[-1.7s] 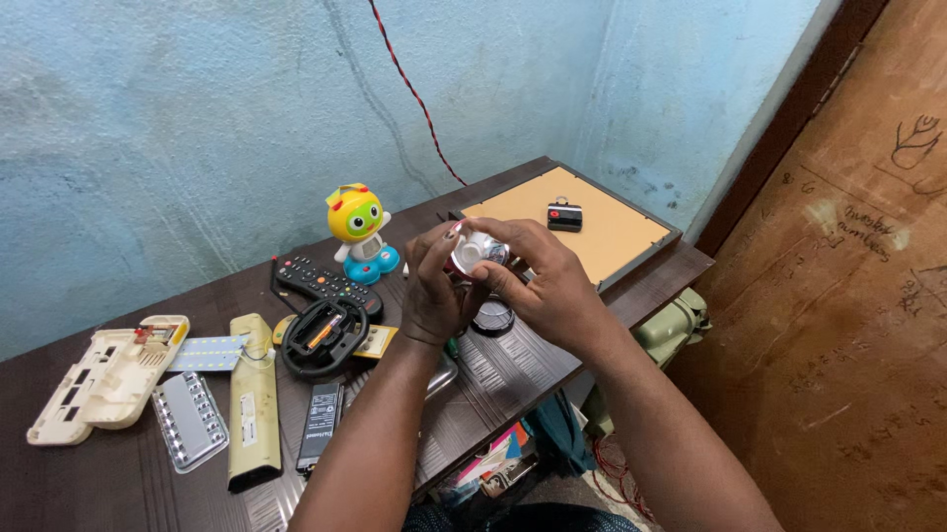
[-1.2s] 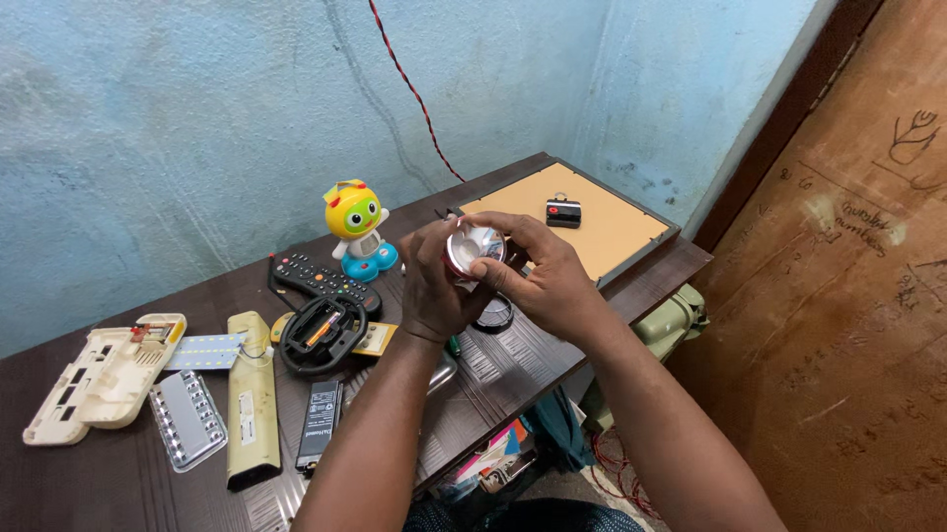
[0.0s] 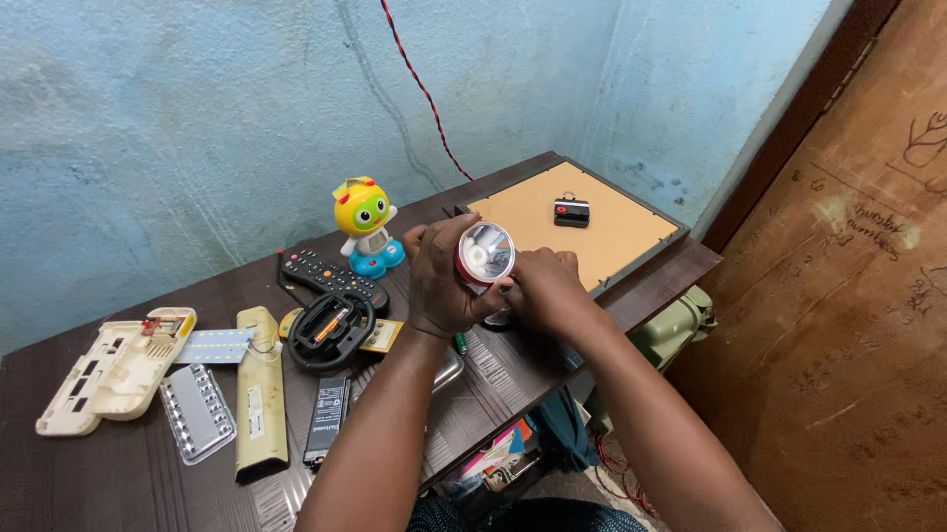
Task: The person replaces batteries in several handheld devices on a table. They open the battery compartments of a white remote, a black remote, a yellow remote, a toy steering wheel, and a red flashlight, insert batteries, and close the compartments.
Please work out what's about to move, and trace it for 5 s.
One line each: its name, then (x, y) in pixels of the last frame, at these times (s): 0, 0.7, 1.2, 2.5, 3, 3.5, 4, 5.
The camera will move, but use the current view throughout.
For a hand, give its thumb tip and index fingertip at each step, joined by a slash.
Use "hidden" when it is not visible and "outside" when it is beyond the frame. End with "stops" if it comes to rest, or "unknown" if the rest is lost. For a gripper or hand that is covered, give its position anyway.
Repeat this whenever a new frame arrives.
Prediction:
right hand: (505, 293)/(495, 276) (505, 291)/(503, 279) (495, 285)/(489, 268) (521, 275)/(518, 260) (527, 279)/(519, 260) (517, 279)/(509, 263) (525, 282)/(517, 262) (533, 329)/(529, 263)

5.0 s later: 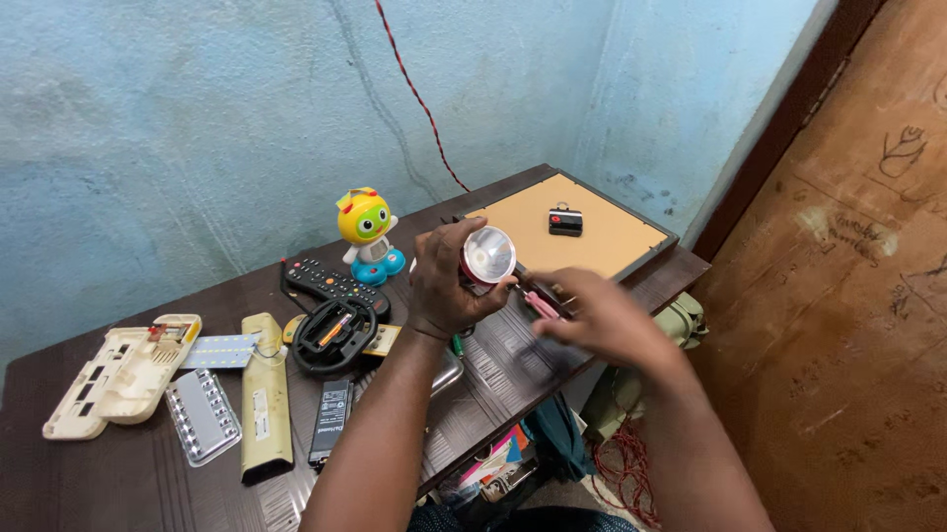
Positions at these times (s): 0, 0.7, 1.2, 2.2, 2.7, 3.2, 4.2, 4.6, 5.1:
red flashlight: (476, 262) (476, 268) (476, 266) (476, 264) (473, 266) (465, 273) (474, 277) (478, 281) (481, 284)
black flashlight bezel ring: hidden (517, 266) (519, 263) (514, 259) (508, 258) (513, 269) (532, 289) (534, 294) (535, 302)
clear round flashlight lens: (488, 254) (506, 262) (505, 258) (514, 257) (512, 258) (518, 270) (534, 288) (537, 293) (537, 306)
left hand: (517, 280)/(478, 222) (529, 302)/(494, 226) (527, 301)/(493, 226) (520, 287)/(491, 222) (515, 279)/(490, 216) (511, 286)/(498, 237) (533, 298)/(522, 258) (525, 292)/(523, 259) (533, 310)/(529, 266)
right hand: (529, 335)/(524, 272) (511, 307)/(507, 227) (512, 303)/(503, 224) (519, 306)/(498, 224) (514, 304)/(490, 226) (525, 308)/(493, 250) (522, 310)/(540, 245) (507, 320)/(555, 274) (531, 340)/(534, 282)

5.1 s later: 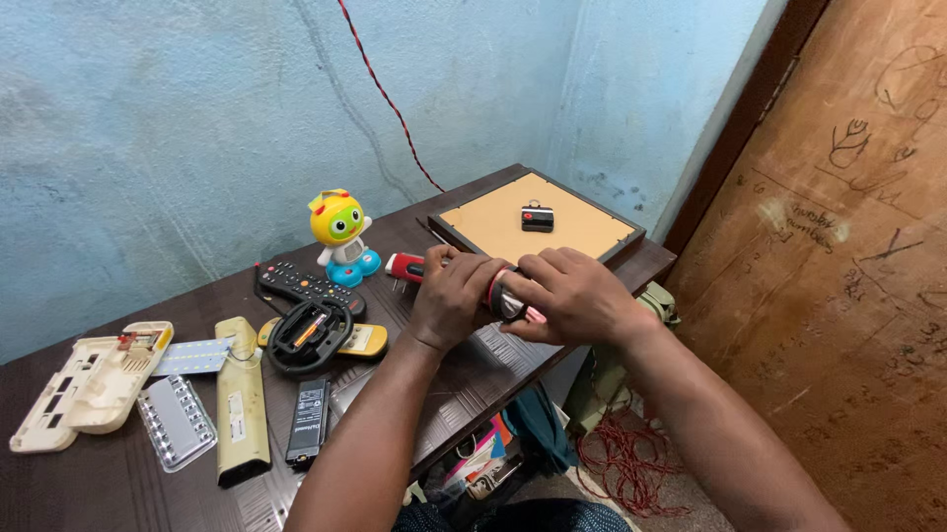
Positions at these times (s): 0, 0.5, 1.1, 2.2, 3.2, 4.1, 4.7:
red flashlight: (456, 281) (469, 286) (468, 282) (484, 286) (444, 274) (445, 219) (412, 232)
black flashlight bezel ring: (507, 296) (507, 300) (510, 297) (501, 294) (448, 269) (422, 182) (349, 172)
clear round flashlight lens: (511, 300) (508, 303) (513, 297) (499, 294) (448, 269) (422, 182) hidden
left hand: (508, 305)/(502, 261) (508, 300)/(499, 264) (505, 283)/(502, 262) (500, 284)/(487, 258) (481, 266)/(446, 236) (432, 227)/(423, 200) (367, 204)/(360, 195)
right hand: (506, 333)/(507, 277) (501, 348)/(505, 272) (485, 326)/(518, 261) (465, 331)/(485, 247) (463, 328)/(482, 234) (459, 261)/(455, 222) (469, 239)/(429, 218)

